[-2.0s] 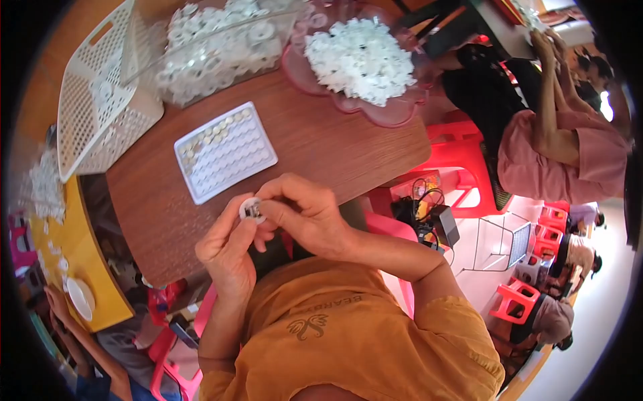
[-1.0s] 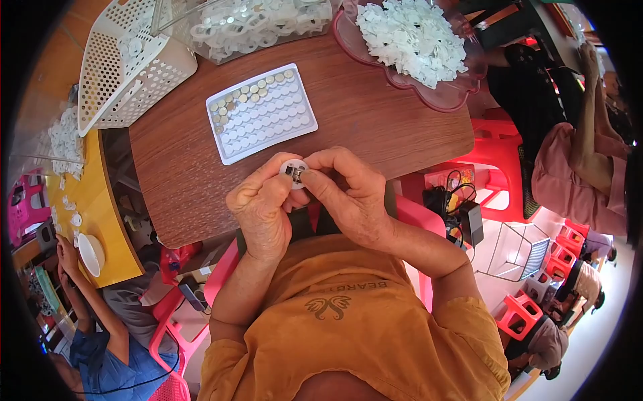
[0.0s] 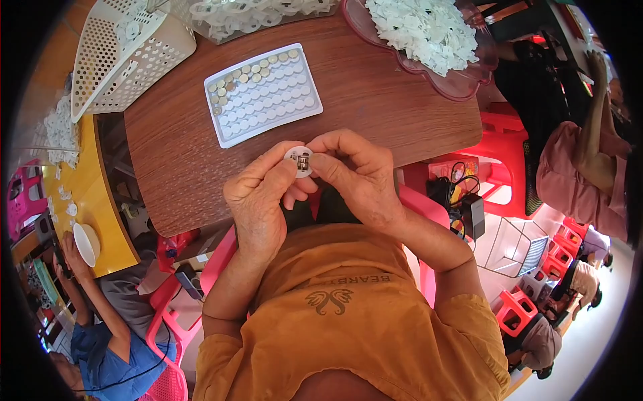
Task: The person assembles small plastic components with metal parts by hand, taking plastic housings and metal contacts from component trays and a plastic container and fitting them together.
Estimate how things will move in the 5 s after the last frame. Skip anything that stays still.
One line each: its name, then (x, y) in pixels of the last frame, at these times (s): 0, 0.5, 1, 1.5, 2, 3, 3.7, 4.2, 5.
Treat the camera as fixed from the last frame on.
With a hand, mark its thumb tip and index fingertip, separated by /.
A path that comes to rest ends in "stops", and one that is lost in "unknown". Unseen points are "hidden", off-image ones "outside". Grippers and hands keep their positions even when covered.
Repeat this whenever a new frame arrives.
round white plastic housing: (299, 161) (296, 164) (297, 165) (294, 170) (289, 163) (266, 149) (355, 155) (332, 161) (294, 140)
left hand: (287, 161)/(297, 145) (282, 167)/(293, 145) (283, 170)/(294, 148) (281, 175)/(288, 151) (274, 166)/(282, 144) (279, 167)/(262, 128) (330, 160)/(356, 125) (315, 170)/(338, 134) (299, 162)/(300, 118)
right hand: (318, 158)/(313, 155) (310, 162)/(307, 160) (307, 165)/(309, 164) (302, 168)/(304, 165) (303, 163)/(303, 157) (359, 107)/(311, 116) (389, 93)/(283, 96) (373, 90)/(283, 98) (338, 95)/(269, 106)

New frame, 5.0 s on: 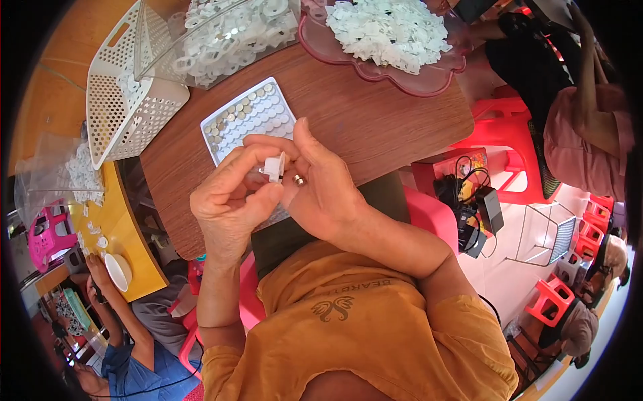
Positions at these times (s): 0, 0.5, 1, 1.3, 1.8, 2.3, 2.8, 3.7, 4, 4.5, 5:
round white plastic housing: (273, 167) (255, 185) (259, 185) (265, 186) (268, 179) (266, 179) (266, 180) (265, 182) (264, 183) (265, 180) (267, 177)
left hand: (282, 186)/(274, 148) (234, 193)/(264, 164) (231, 183)/(269, 160) (239, 180)/(273, 158) (259, 190)/(257, 161) (257, 184)/(264, 163) (254, 185)/(264, 168) (253, 185)/(260, 167) (255, 187)/(262, 168) (254, 186)/(260, 164) (254, 181)/(263, 161)
right hand: (311, 120)/(253, 141) (299, 153)/(282, 161) (285, 175)/(275, 166) (280, 182)/(280, 184) (285, 179)/(287, 180) (282, 180)/(284, 184) (279, 183)/(284, 187) (280, 185)/(284, 188) (278, 185)/(279, 187) (279, 183)/(282, 186) (282, 175)/(285, 180)

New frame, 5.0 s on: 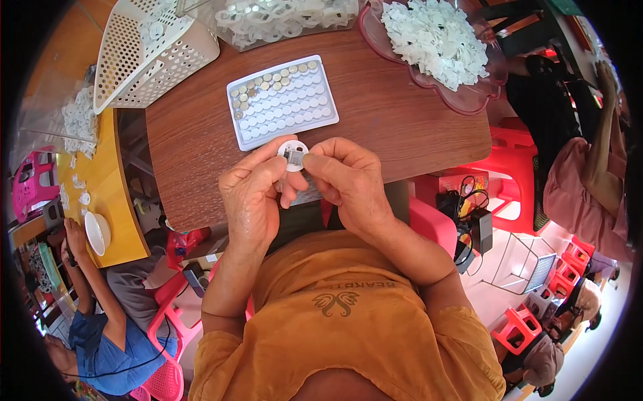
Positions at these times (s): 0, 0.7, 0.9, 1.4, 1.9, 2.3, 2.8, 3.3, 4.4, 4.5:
round white plastic housing: (293, 155) (289, 154) (289, 155) (288, 157) (276, 179) (264, 208) (266, 227) (267, 226) (275, 216) (275, 216)
left hand: (278, 157)/(290, 138) (271, 154)/(289, 141) (271, 156)/(288, 143) (272, 158)/(288, 144) (259, 183)/(273, 164) (245, 214)/(259, 189) (249, 232)/(262, 204) (251, 229)/(264, 204) (263, 218)/(275, 200) (263, 216)/(275, 197)
right hand: (311, 157)/(313, 163) (311, 156)/(311, 165) (310, 158)/(313, 167) (311, 158)/(314, 169) (297, 177)/(298, 187) (288, 207)/(290, 218) (287, 228)/(288, 234) (287, 232)/(290, 237) (295, 222)/(300, 232) (295, 222)/(300, 232)

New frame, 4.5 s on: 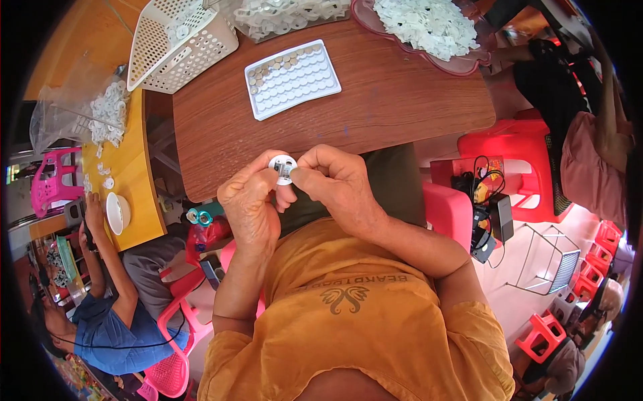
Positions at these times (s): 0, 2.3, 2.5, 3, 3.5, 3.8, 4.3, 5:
round white plastic housing: (282, 169) (295, 155) (297, 157) (294, 151) (289, 149) (287, 146) stops
left hand: (272, 172)/(284, 155) (293, 164)/(291, 140) (295, 166)/(293, 143) (291, 158)/(290, 138) (286, 155)/(284, 136) (285, 152)/(283, 133) stops
right hand: (299, 173)/(305, 184) (304, 153)/(310, 154) (305, 153)/(314, 154) (330, 124)/(320, 126) (325, 136)/(313, 125) (327, 128)/(311, 116) (317, 62)/(301, 55) (308, 68)/(294, 60)

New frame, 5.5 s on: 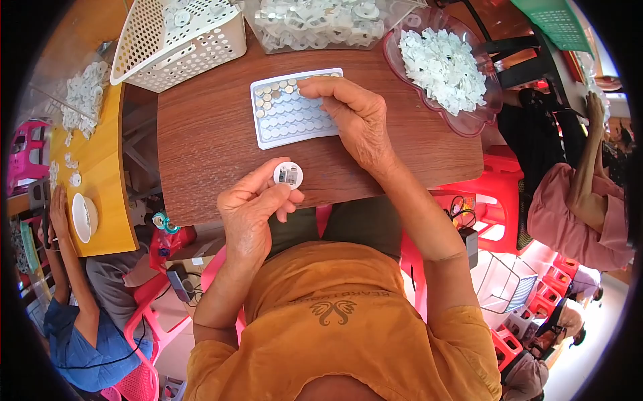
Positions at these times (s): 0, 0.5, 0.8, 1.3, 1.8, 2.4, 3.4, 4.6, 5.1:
round white plastic housing: (288, 175) (287, 170) (292, 168) (294, 172) (302, 182) (305, 182) (307, 182) (256, 177) (272, 166)
left hand: (283, 185)/(284, 161) (284, 180)/(283, 154) (291, 178)/(286, 150) (294, 183)/(288, 155) (299, 192)/(293, 165) (303, 192)/(295, 161) (305, 200)/(312, 182) (266, 197)/(256, 181) (280, 186)/(273, 167)
right hand: (325, 98)/(309, 90) (343, 107)/(334, 95) (318, 172)/(313, 158) (313, 189)/(306, 168) (317, 191)/(314, 181) (321, 187)/(319, 171) (318, 191)/(322, 180) (276, 122)/(270, 117) (295, 128)/(292, 121)

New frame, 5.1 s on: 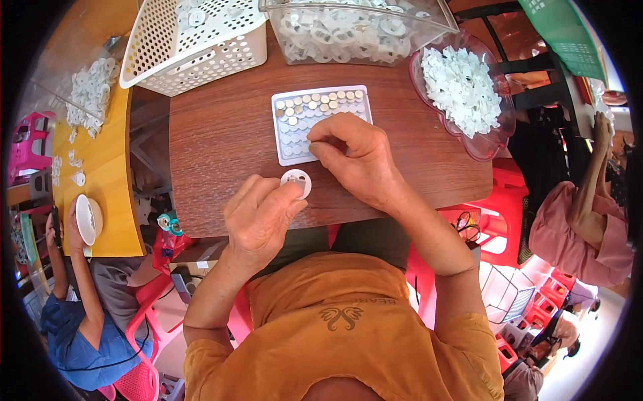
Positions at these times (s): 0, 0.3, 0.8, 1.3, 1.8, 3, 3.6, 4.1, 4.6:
round white plastic housing: (295, 183) (301, 185) (314, 186) (321, 182) (321, 181) (325, 190) (323, 191) (322, 193) (326, 196)
silver button cell: hidden (318, 160) (326, 179) (332, 176) (338, 170) hidden hidden (327, 196) (329, 196)
left hand: (302, 204)/(298, 186) (307, 205)/(304, 189) (318, 203)/(318, 192) (315, 200)/(327, 185) (319, 200)/(324, 187) (312, 213)/(328, 195) (312, 211)/(326, 195) (313, 215)/(324, 199) (318, 210)/(329, 200)
right hand: (318, 145)/(317, 139) (326, 167)/(324, 159) (338, 180)/(338, 174) (344, 179)/(345, 172) (347, 175)/(346, 157) (348, 196)/(344, 185) (348, 200)/(338, 184) (343, 198)/(342, 189) (341, 200)/(340, 191)

